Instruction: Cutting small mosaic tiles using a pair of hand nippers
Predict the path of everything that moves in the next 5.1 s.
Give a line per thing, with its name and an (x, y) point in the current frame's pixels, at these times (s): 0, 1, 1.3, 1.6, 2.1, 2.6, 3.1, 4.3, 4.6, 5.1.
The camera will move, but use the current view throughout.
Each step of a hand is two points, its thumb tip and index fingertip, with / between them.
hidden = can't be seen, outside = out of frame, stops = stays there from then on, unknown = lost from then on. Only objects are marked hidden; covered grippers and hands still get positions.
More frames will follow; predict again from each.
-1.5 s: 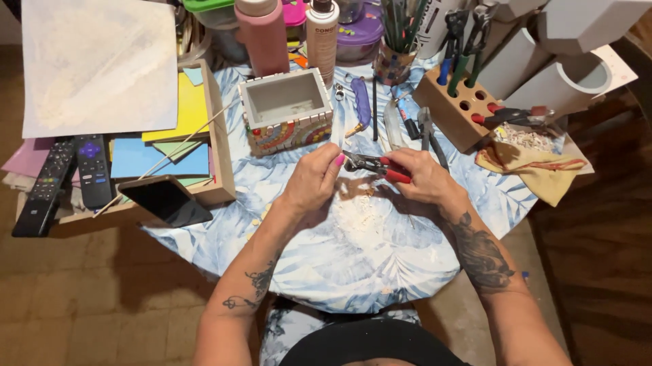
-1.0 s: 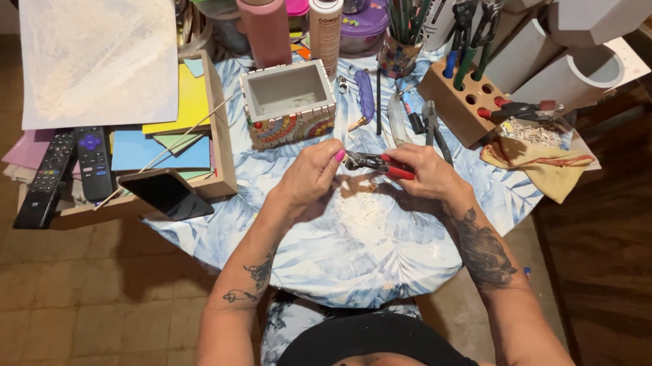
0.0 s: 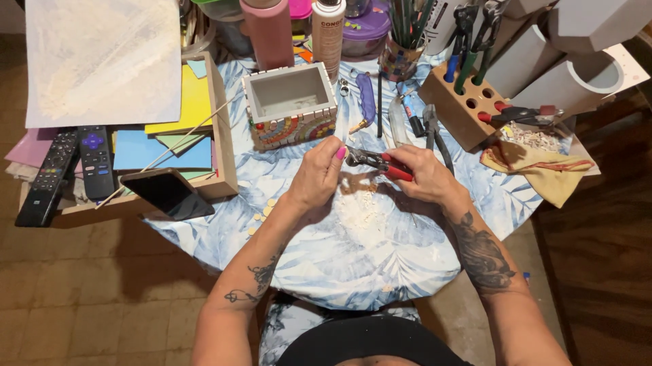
small round yellow mosaic tile: (345, 154) (343, 161) (345, 160) (343, 167) (343, 172) (346, 153) (345, 153) (345, 155) (344, 158) (341, 162)
left hand: (342, 150)/(343, 160) (342, 155)/(337, 165) (341, 153)/(338, 164) (338, 161)/(339, 168) (341, 167)/(342, 173) (342, 150)/(344, 159) (341, 149)/(342, 161) (342, 152)/(343, 162) (342, 154)/(341, 164) (338, 156)/(338, 164)

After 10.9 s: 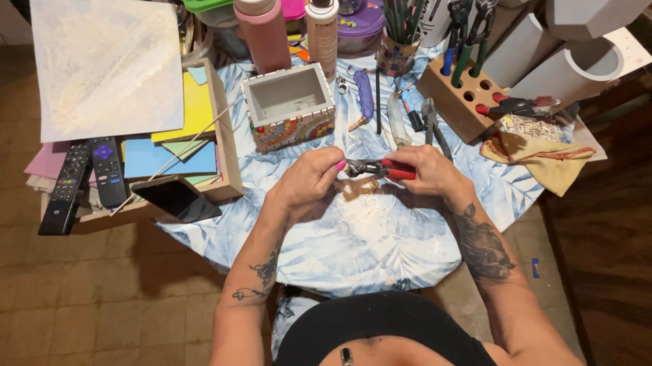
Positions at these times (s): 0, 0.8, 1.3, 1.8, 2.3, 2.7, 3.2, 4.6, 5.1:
red-handled tile nippers: (381, 168) (380, 162) (380, 162) (382, 163) (380, 165) (381, 166) (383, 168) (412, 133) (415, 126)
small round yellow mosaic tile: (345, 167) (346, 156) (345, 157) (347, 157) (345, 162) (345, 162) (348, 169) (346, 148) (340, 144)
left hand: (344, 163)/(337, 172) (342, 152)/(340, 163) (341, 152)/(340, 164) (342, 151)/(341, 164) (344, 157)/(338, 170) (344, 158)/(338, 170) (345, 165)/(341, 174) (340, 144)/(333, 134) (343, 146)/(344, 134)
right hand: (394, 181)/(386, 162) (387, 177)/(380, 155) (390, 177)/(382, 155) (394, 178)/(387, 160) (392, 179)/(384, 156) (396, 181)/(388, 162) (394, 181)/(387, 161) (402, 151)/(403, 148) (405, 140)/(402, 144)

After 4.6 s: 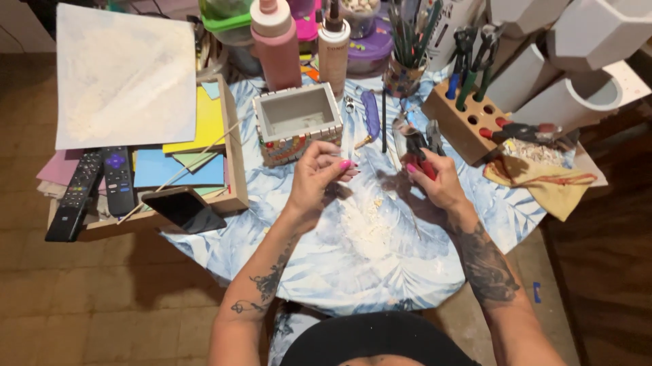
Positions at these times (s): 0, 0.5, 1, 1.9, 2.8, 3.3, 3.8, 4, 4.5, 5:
red-handled tile nippers: (417, 153) (420, 146) (418, 146) (412, 143) (405, 147) (399, 158) (387, 161) stops
small round yellow mosaic tile: (351, 165) (346, 161) (349, 164) (252, 234) stops
small angular yellow mosaic tile: hidden hidden hidden (314, 206) (330, 169) (341, 144) (350, 146) (353, 146) (356, 149) (356, 155)
left hand: (347, 161)/(341, 151) (350, 163)/(350, 151) (352, 169)/(352, 154) (251, 240)/(238, 225) (334, 206)/(309, 197) (337, 135)/(346, 143) (343, 143)/(345, 144) (346, 144)/(346, 152) (349, 147)/(345, 158) (351, 151)/(346, 162)
right hand: (407, 170)/(407, 166) (410, 159)/(407, 163) (407, 162)/(406, 166) (404, 159)/(400, 162) (395, 167)/(398, 164) (397, 175)/(397, 158) (396, 177)/(393, 158) (392, 180)/(391, 158) (392, 181)/(392, 158) (396, 183)/(392, 163)

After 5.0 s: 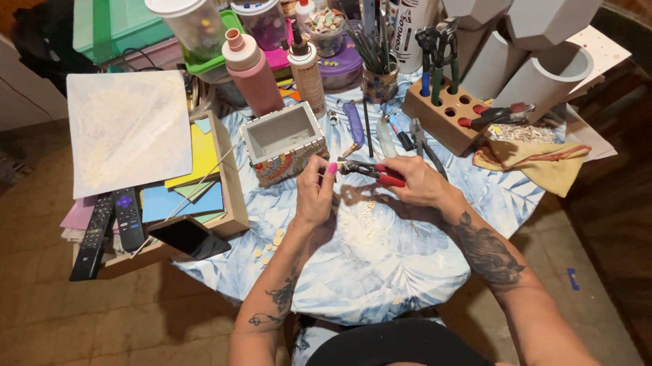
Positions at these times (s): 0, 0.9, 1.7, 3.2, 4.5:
red-handled tile nippers: (374, 172) (374, 176) (388, 162) (367, 173) (367, 180)
small angular yellow mosaic tile: (338, 166) (337, 169) hidden (325, 172) (327, 177)
left hand: (333, 163)/(332, 174) (332, 167)/(335, 179) (328, 168)/(329, 179) (321, 170)/(322, 181) (325, 174)/(324, 184)
right hand: (385, 187)/(378, 168) (384, 188)/(381, 176) (398, 175)/(393, 158) (379, 187)/(370, 168) (379, 193)/(369, 173)

